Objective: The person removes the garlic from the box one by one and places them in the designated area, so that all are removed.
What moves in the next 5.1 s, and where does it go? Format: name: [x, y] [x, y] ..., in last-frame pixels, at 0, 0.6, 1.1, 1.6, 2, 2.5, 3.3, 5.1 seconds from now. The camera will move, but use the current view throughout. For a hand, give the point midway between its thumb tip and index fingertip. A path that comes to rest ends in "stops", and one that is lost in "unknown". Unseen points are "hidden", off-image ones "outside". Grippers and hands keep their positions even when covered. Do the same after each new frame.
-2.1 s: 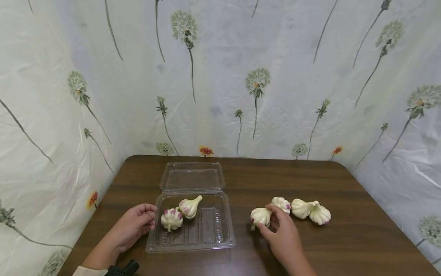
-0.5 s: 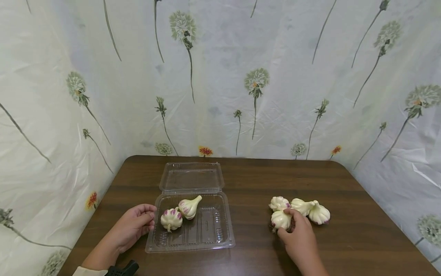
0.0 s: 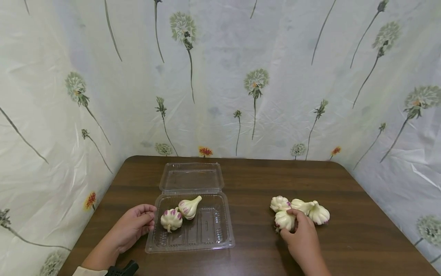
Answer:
right hand: [292, 218] [294, 211] [292, 207] [268, 212] [249, 211] [226, 210] [207, 205] [193, 213]

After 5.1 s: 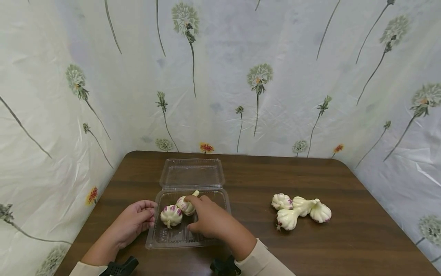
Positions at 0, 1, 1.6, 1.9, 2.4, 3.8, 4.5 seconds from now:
long-stemmed garlic bulb with pink streaks: [186, 205] [187, 209] [188, 209] [189, 208] [192, 206] [222, 200] [242, 205]
right hand: [194, 210] [198, 209] [199, 208] [200, 207] [202, 205] [231, 202] [250, 207]

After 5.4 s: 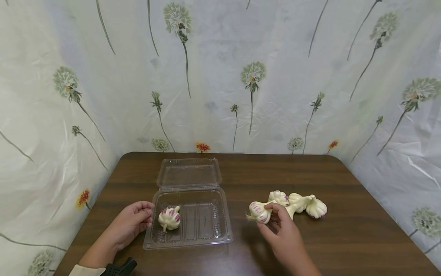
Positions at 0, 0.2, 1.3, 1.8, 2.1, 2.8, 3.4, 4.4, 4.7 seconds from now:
long-stemmed garlic bulb with pink streaks: [260, 212] [265, 214] [292, 215] [303, 214] [306, 214] [307, 220] stops
right hand: [268, 213] [272, 214] [298, 213] [307, 213] [311, 213] [312, 216] [313, 215] [318, 211] [313, 208]

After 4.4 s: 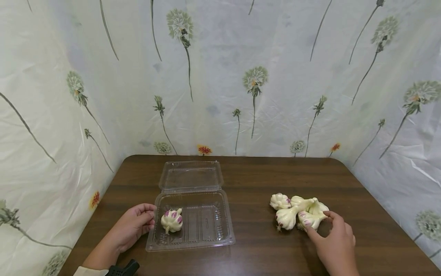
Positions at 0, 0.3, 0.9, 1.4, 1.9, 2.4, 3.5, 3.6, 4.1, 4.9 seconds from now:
right hand: [321, 214] [315, 211] [273, 206] [243, 203] [220, 201] [202, 203] [180, 212] [180, 213] [177, 217] [180, 224]

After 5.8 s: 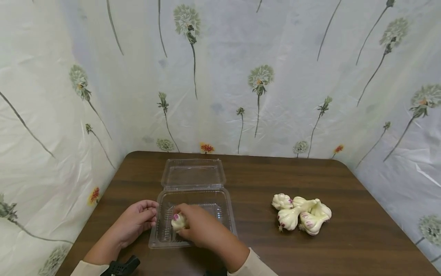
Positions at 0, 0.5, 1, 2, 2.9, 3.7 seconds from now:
garlic bulb with purple patches: [179, 222] [186, 219] [199, 211] [232, 208] [276, 212] [320, 221]
right hand: [187, 220] [194, 217] [205, 210] [238, 207] [279, 209] [321, 214]

